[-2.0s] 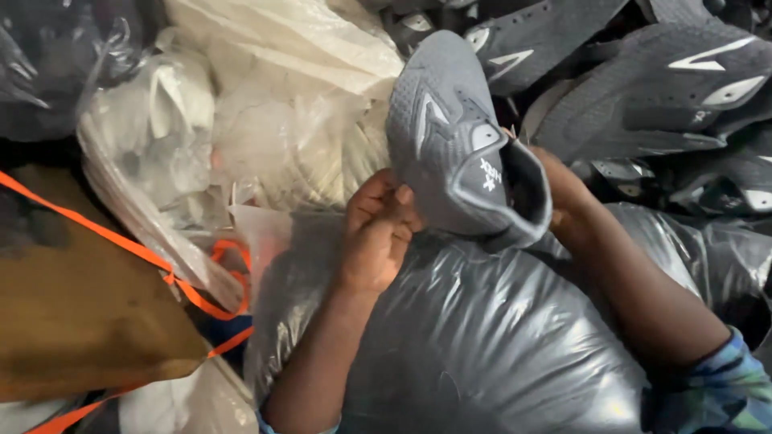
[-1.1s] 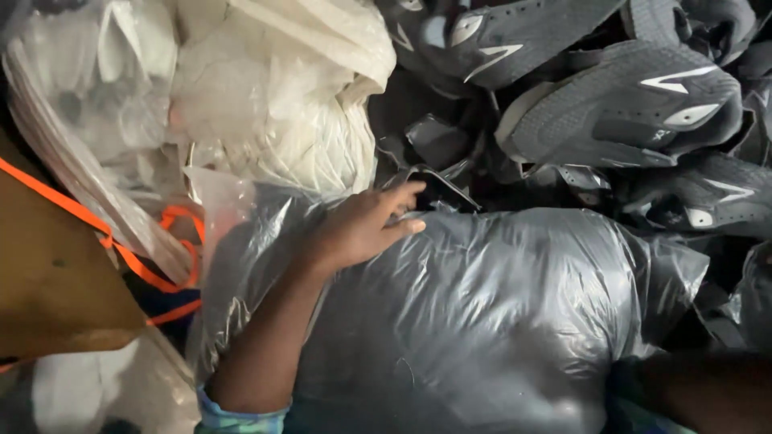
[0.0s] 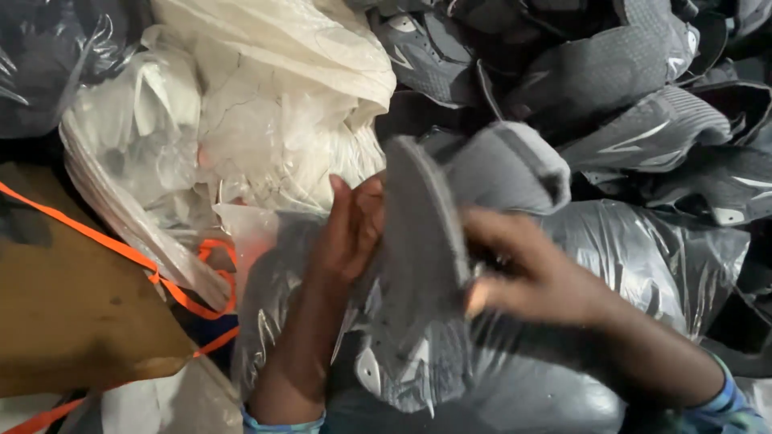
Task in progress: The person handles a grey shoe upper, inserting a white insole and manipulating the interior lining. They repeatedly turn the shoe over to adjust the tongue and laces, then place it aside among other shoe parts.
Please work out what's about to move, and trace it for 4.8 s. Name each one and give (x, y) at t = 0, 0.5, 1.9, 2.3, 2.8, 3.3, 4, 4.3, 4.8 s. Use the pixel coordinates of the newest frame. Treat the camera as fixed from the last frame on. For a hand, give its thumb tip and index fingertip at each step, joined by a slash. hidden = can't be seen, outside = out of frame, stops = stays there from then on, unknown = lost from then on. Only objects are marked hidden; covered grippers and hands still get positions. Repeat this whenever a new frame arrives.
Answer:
grey shoe upper: (416, 271) (386, 297) (404, 230) (524, 206) (497, 221) (577, 204) (501, 239) (528, 232) (546, 227)
grey shoe upper: (507, 169) (461, 139) stops
left hand: (335, 186)/(391, 183) (362, 183)/(390, 190) (312, 152)/(321, 183) (445, 250)/(452, 176) (405, 228)/(417, 172) (488, 280)/(481, 200) (425, 202)/(423, 201) (412, 210)/(414, 228) (311, 147)/(200, 129)
right hand: (461, 309)/(421, 248) (420, 228)/(414, 170) (500, 259)/(443, 228) (596, 145)/(595, 136) (629, 137)/(635, 130) (575, 185)/(571, 150) (529, 199)/(527, 160) (551, 189)/(550, 147) (585, 191)/(598, 147)

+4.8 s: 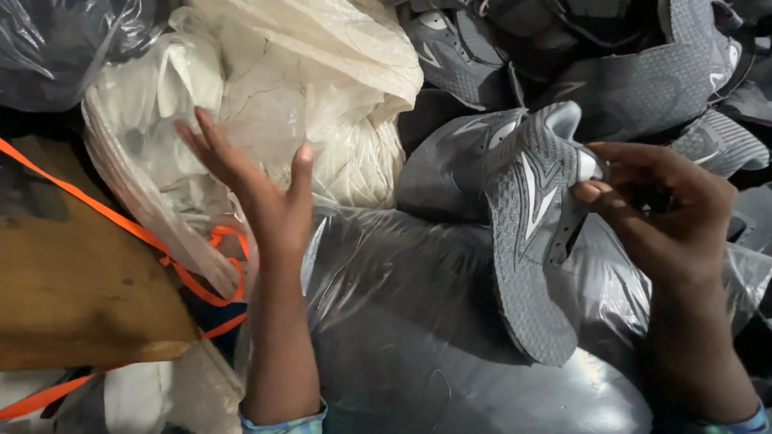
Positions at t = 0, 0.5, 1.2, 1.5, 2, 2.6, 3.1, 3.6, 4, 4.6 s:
grey shoe upper: (540, 229) (606, 166) (497, 181) (487, 181) (495, 235) (491, 240) stops
small metal thread snips: hidden hidden hidden hidden hidden hidden (549, 232) (539, 245) (531, 256) (533, 251)
left hand: (309, 141)/(194, 120) (224, 197)/(218, 184) (446, 235)/(444, 221) (448, 224)/(443, 186) (431, 252)/(466, 213) (522, 269)/(523, 247) (512, 226)/(503, 227) (524, 241)/(512, 240) (469, 267)/(483, 236) (326, 190)/(314, 156)
right hand: (584, 193)/(599, 149) (649, 160)/(683, 136) (597, 187)/(596, 130) (580, 174)/(585, 142) (547, 237)/(555, 170) (542, 268)/(538, 245) (545, 258)/(539, 211) (535, 274)/(529, 255) (529, 268)/(523, 247) (532, 267)/(527, 238)

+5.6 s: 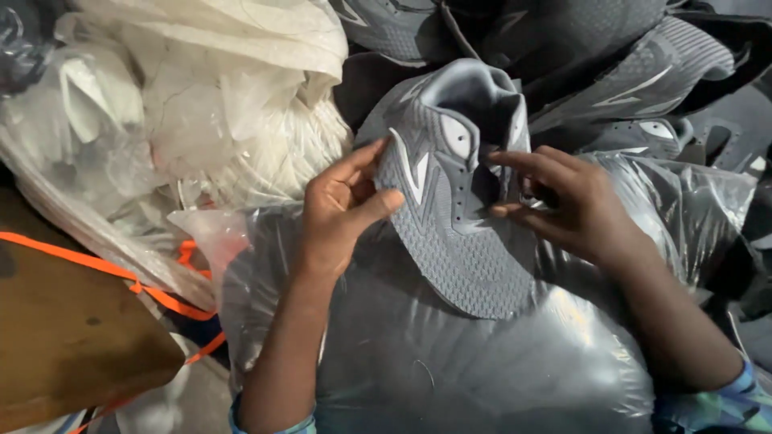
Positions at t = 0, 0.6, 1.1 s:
grey shoe upper: (461, 199) (444, 173) (437, 237)
small metal thread snips: (528, 190) (523, 288) hidden
left hand: (403, 200)/(391, 144) (461, 212)/(481, 175) (457, 129)/(472, 116)
right hand: (500, 218)/(495, 156) (493, 320)/(522, 154) (547, 174)/(558, 94)

